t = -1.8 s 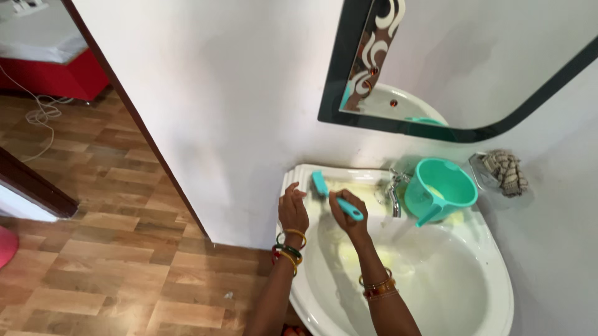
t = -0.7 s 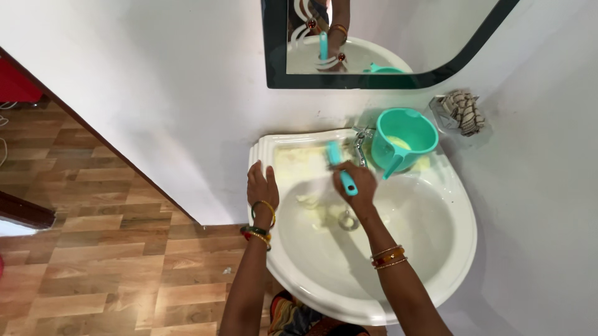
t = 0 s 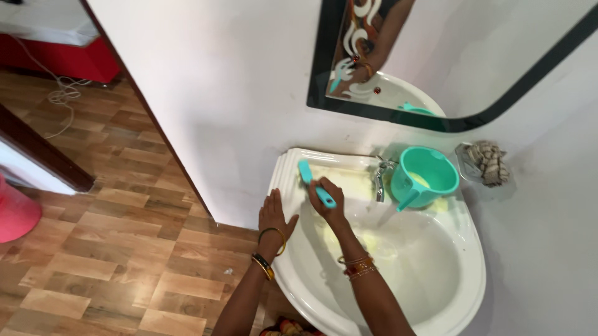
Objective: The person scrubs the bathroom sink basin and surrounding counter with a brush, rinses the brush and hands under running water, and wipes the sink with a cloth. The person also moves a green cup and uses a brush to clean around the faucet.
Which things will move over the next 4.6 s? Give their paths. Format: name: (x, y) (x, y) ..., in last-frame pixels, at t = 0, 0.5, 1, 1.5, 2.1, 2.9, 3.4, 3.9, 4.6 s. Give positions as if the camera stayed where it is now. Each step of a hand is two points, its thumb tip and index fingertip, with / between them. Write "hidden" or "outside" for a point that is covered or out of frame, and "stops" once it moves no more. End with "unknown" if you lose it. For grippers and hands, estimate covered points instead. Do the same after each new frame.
teal scrub brush: (315, 186) (338, 202) (348, 193) (349, 185) (390, 276) (351, 246) stops
left hand: (298, 216)/(276, 190) (299, 219)/(276, 191) (297, 218)/(273, 190) (296, 219)/(272, 192) (334, 200)/(332, 182) (390, 165)/(375, 170) (354, 194)/(365, 200) (362, 200)/(369, 204) (349, 187)/(358, 186)
right hand: (316, 189)/(320, 192) (338, 198)/(339, 196) (339, 187)/(341, 187) (343, 181)/(347, 184) (384, 300)/(372, 280) (377, 302)/(377, 299) (378, 229)/(366, 227) (375, 210)/(369, 203) (366, 201)/(360, 193)

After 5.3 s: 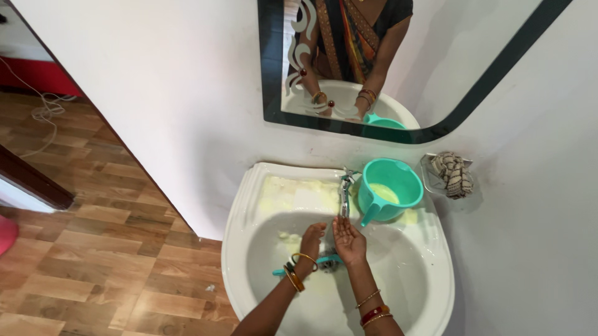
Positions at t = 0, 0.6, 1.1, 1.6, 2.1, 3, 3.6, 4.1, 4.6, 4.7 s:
teal scrub brush: (308, 266) (315, 259) (282, 248) (311, 209) (291, 206) (330, 247) (318, 304) (287, 266) (309, 193) (313, 198)
left hand: (319, 223)/(326, 223) (318, 264)/(320, 247) (265, 255)/(273, 228) (297, 204)/(295, 191) (276, 203)/(271, 186) (312, 244)/(317, 228) (311, 307)/(301, 292) (282, 276)/(272, 253) (313, 202)/(308, 196) (311, 203)/(308, 197)
right hand: (351, 222)/(345, 214) (348, 212)/(339, 208) (363, 220)/(355, 216) (351, 216)/(343, 216) (351, 217)/(342, 216) (353, 213)/(348, 211) (329, 202)/(326, 199) (330, 223)/(321, 223) (360, 225)/(348, 225) (360, 224)/(349, 224)

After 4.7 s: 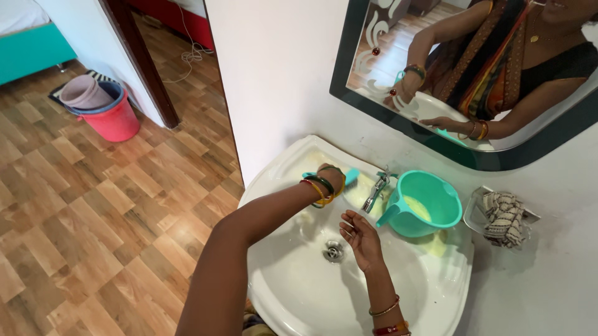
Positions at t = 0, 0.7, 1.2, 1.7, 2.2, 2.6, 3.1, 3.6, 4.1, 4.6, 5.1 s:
teal scrub brush: (332, 177) (341, 183) (303, 241) stops
left hand: (331, 186)/(333, 181) (340, 192)/(343, 183) (361, 196)/(362, 197) (353, 200)/(361, 201) (347, 202)/(356, 205) (346, 200)/(357, 203) (344, 198)/(354, 202) (344, 192)/(355, 198) (342, 192)/(352, 198) (332, 191)/(342, 194) (348, 149)/(354, 153)
right hand: (358, 216)/(349, 212) (354, 216)/(347, 214) (371, 212)/(365, 206) (368, 212)/(362, 203) (366, 216)/(360, 207) (366, 218)/(364, 210) (365, 217)/(361, 210) (362, 215)/(358, 207) (361, 213)/(355, 206) (351, 209)/(348, 204) (359, 164)/(364, 158)

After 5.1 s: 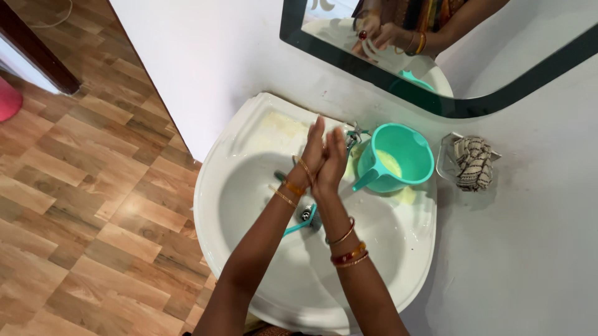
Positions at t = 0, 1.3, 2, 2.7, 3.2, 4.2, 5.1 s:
green plastic mug with handle: (396, 158) (396, 158) (396, 158) (396, 158) (396, 158) (396, 158) (299, 132)
left hand: (316, 125)/(320, 124) (301, 153)/(311, 153) (275, 140)/(278, 123) (283, 152)/(272, 128) (324, 160)/(321, 140) (314, 156)/(300, 137) (351, 182)/(350, 164)
right hand: (333, 142)/(335, 132) (320, 167)/(313, 158) (286, 146)/(286, 130) (312, 202)/(314, 187) (344, 193)/(337, 191) (398, 211)/(431, 191) (318, 150)/(324, 138)

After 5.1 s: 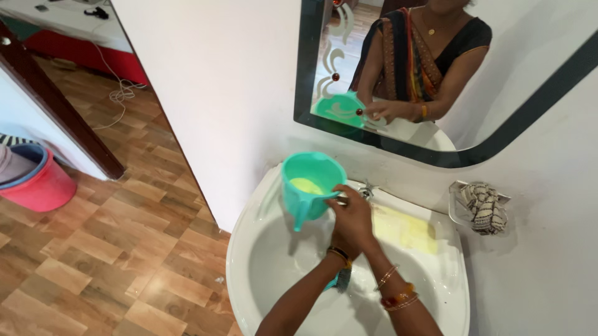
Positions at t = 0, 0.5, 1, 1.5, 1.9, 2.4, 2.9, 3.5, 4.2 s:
teal scrub brush: (332, 283) (332, 283) (332, 283) (325, 304) (390, 289) (380, 257) (378, 237) (373, 232) (370, 238)
green plastic mug with handle: (312, 186) (297, 179) (291, 179) stops
left hand: (365, 229)/(362, 211) (356, 227)/(349, 208) (349, 223)/(344, 204) (344, 215)/(336, 196) (347, 216)/(347, 199) (344, 219)/(346, 202) stops
right hand: (328, 200)/(333, 190) (316, 193)/(323, 180) (348, 237)/(344, 239) (319, 321)/(317, 299) (385, 288)/(385, 288) (382, 245)/(378, 255) (380, 219)/(379, 236) (370, 216)/(370, 234) (375, 222)/(373, 236)

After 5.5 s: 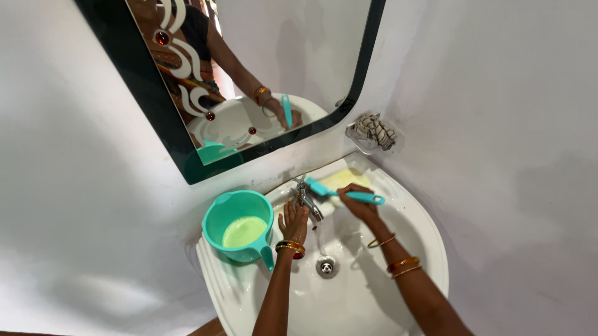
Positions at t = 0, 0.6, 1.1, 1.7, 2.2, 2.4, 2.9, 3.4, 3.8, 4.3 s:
teal scrub brush: (343, 193) (355, 179) (373, 177) (344, 191) (367, 182) (377, 179) (377, 184) (371, 214) (374, 221) (349, 207)
right hand: (344, 192)/(344, 193) (355, 178)/(358, 177) (371, 180)/(371, 177) (343, 189)/(344, 189) (364, 184)/(365, 183) (372, 176)/(374, 175) (379, 185)/(378, 183) (372, 211)/(371, 212) (375, 215)/(374, 219) (344, 201)/(346, 207)

